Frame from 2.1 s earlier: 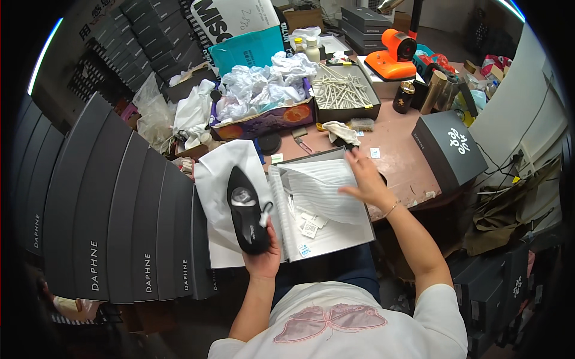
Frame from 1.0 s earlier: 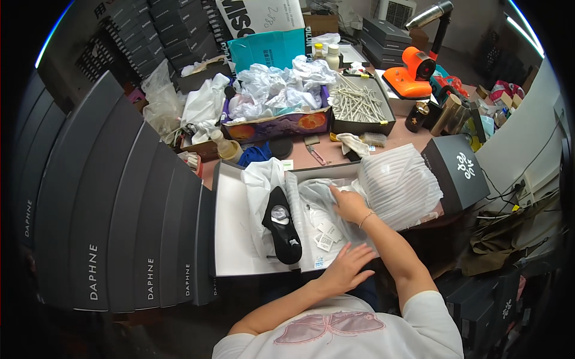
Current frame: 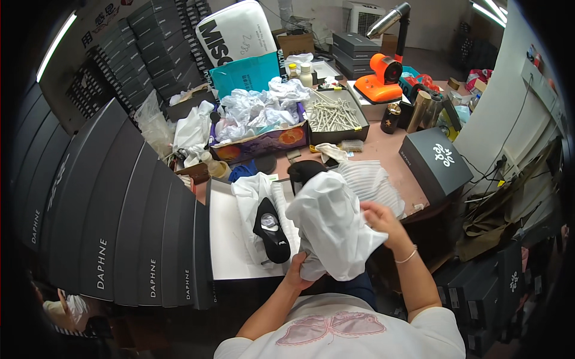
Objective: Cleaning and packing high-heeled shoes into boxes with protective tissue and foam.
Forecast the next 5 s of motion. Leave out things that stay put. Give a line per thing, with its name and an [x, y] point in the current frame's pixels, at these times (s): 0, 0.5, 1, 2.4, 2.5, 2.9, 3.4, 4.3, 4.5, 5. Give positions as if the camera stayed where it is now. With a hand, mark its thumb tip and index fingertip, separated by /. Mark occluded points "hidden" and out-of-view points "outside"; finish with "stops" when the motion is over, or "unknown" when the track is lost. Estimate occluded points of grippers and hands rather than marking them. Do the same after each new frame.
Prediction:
black high-heeled shoe: [310, 180] [366, 225] [409, 182] [309, 213] [310, 217] [330, 238] [328, 253] [322, 248] stops
white tissue shoe bag: [334, 224] [340, 257] [301, 197] stops
crumpled paper stuffing ball: hidden hidden [400, 169] [306, 199] [318, 182] hidden hidden hidden hidden hidden
white foam toe insert: hidden hidden hidden [305, 194] [307, 198] [317, 216] [328, 239] hidden hidden hidden
left hand: [298, 254]/[319, 241] [310, 261]/[322, 247] [325, 232]/[316, 231] [283, 209]/[315, 199] [286, 212]/[315, 203] [305, 231]/[330, 228] [306, 244]/[326, 241] [302, 252]/[311, 240] [310, 250]/[310, 235] [307, 246]/[309, 236]
right hand: [364, 214]/[361, 209] [397, 243]/[385, 197] [444, 193]/[443, 184] [327, 125]/[329, 109] [313, 176]/[311, 167] [333, 229]/[326, 222] [334, 248]/[334, 245] [320, 224]/[321, 221] [339, 235]/[340, 225] [330, 251]/[335, 248]

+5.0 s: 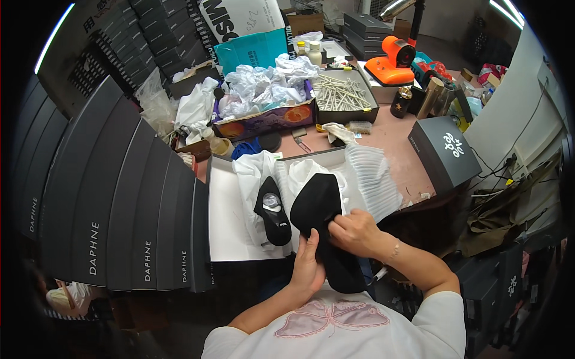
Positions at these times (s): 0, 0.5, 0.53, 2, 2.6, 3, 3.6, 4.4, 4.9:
black high-heeled shoe: [327, 229] [327, 225] [326, 224] [321, 264] [318, 273] [325, 269] [352, 253] [340, 245] [339, 263]
small brown suede eraser: [299, 133] [299, 133] [299, 133] [299, 133] [299, 133] [299, 133] [299, 133] [344, 150] [362, 254]
left hand: [311, 230]/[313, 218] [327, 236]/[312, 219] [327, 235]/[311, 219] [314, 265]/[303, 232] [281, 233]/[306, 238] [307, 239]/[323, 232] [335, 235]/[344, 227] [316, 233]/[321, 223] [318, 258]/[315, 243]
right hand: [334, 236]/[339, 233] [335, 224]/[340, 225] [335, 225]/[341, 225] [347, 292]/[329, 249] [312, 289]/[322, 276] [338, 289]/[317, 256] [316, 141]/[311, 137] [341, 149]/[337, 141] [362, 255]/[372, 239]

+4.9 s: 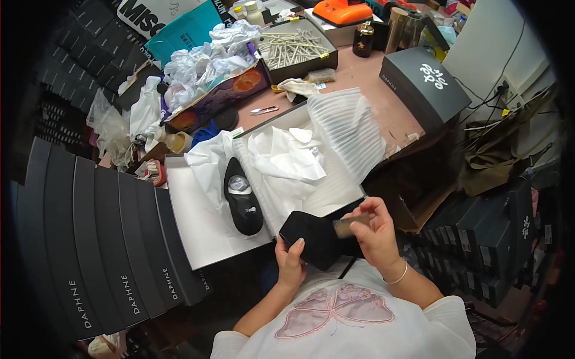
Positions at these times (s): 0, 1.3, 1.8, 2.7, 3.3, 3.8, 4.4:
black high-heeled shoe: [328, 239] [322, 251] [315, 251] [328, 248] [324, 248] [320, 249] [317, 239]
small brown suede eraser: [350, 225] [336, 256] [315, 246] [371, 270] [320, 262] [324, 261] [386, 208]
left hand: [302, 240]/[297, 220] [314, 263]/[307, 229] [319, 266]/[310, 228] [286, 260]/[295, 219] [296, 264]/[300, 224] [306, 267]/[304, 231] [282, 254]/[289, 211]
right hand: [350, 228]/[358, 206] [329, 259]/[332, 251] [319, 253]/[322, 244] [363, 272]/[368, 266] [323, 266]/[325, 258] [322, 260]/[322, 253] [373, 215]/[374, 206]

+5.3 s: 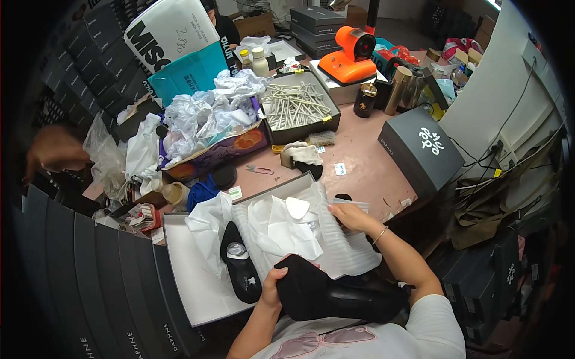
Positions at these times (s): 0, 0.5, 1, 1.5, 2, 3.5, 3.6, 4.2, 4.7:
black high-heeled shoe: [337, 295] [334, 288] [343, 290] [333, 303] [346, 313] [345, 299] [343, 301] [313, 312] [286, 296]
black shoe brush: [311, 169] [303, 159] [343, 152] [326, 329] [327, 238] [378, 225] [369, 234] [341, 227] [365, 235]
off-white cleaning rag: [301, 154] [289, 151] [326, 154] [322, 160] stops
left hand: [283, 269]/[309, 262] [297, 262]/[319, 258] [299, 264]/[327, 263] [291, 265]/[322, 267] [292, 273]/[325, 270] [303, 275]/[314, 257] [301, 275]/[313, 256] [292, 269]/[322, 263] [286, 295]/[299, 293]
right hand: [331, 204]/[333, 216] [307, 166]/[302, 148] [343, 145]/[341, 138] [345, 323]/[319, 323] [342, 237]/[322, 224] [363, 300]/[341, 301] [360, 306]/[337, 307] [352, 223]/[342, 208] [362, 259]/[357, 240]

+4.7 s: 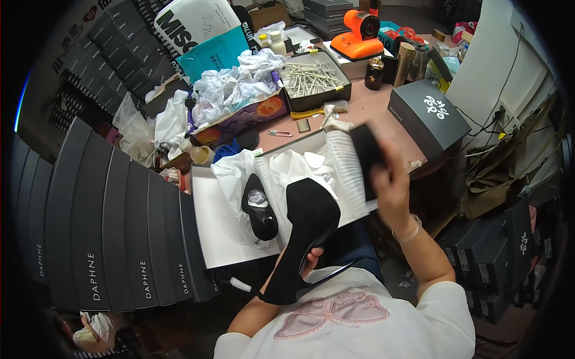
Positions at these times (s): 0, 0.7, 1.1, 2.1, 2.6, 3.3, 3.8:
black high-heeled shoe: [301, 238] [297, 241] [285, 225] [310, 207] [334, 236] [329, 238] [334, 239]
black shoe brush: [369, 160] [329, 135] [281, 137] stops
left hand: [301, 237]/[314, 235] [292, 248]/[317, 253] [295, 221]/[310, 240] [320, 233]/[322, 213] [298, 219]/[313, 206] [290, 219]/[300, 211] [303, 226]/[298, 203]
right hand: [367, 179]/[362, 160] [328, 136]/[325, 121] [325, 145]/[330, 123] [317, 192]/[308, 155] [338, 222]/[328, 184] [310, 227]/[325, 232] [370, 232]/[364, 199]

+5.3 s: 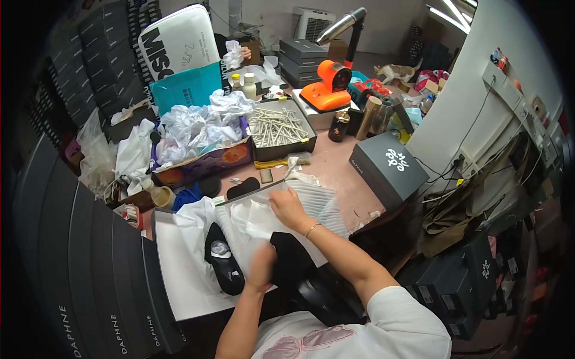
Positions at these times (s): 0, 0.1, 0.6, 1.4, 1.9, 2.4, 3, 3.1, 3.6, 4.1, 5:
black high-heeled shoe: [309, 278] [307, 276] [309, 298] [302, 298] [291, 288] [301, 284] [271, 288] [277, 289] [280, 292] [282, 283] [293, 290]
crumpled paper stuffing ball: hidden hidden hidden hidden hidden hidden hidden hidden [303, 204] [298, 289] [289, 277]
white foam toe insert: hidden hidden hidden hidden hidden [303, 275] [265, 274] [271, 277] [274, 276] [277, 271] [288, 270]
white cardboard toe shaper: [272, 191] [286, 188] hidden hidden [285, 279] hidden hidden hidden hidden hidden hidden
left hand: [273, 246]/[285, 242] [270, 243]/[285, 241] [281, 252]/[295, 257] [269, 266]/[281, 265] [248, 275]/[279, 265] [278, 278]/[291, 267] [238, 278]/[280, 275] [241, 282]/[284, 277] [271, 289]/[293, 291] [276, 282]/[291, 279] [281, 286]/[298, 285]
right hand: [273, 204]/[272, 197] [291, 196]/[291, 189] [308, 301]/[306, 280] [294, 294]/[293, 287] [280, 214]/[274, 209] [303, 264]/[292, 251] [282, 219]/[279, 214] [281, 224]/[280, 223] [298, 214]/[299, 200] [300, 294]/[297, 281] [287, 278]/[276, 244]

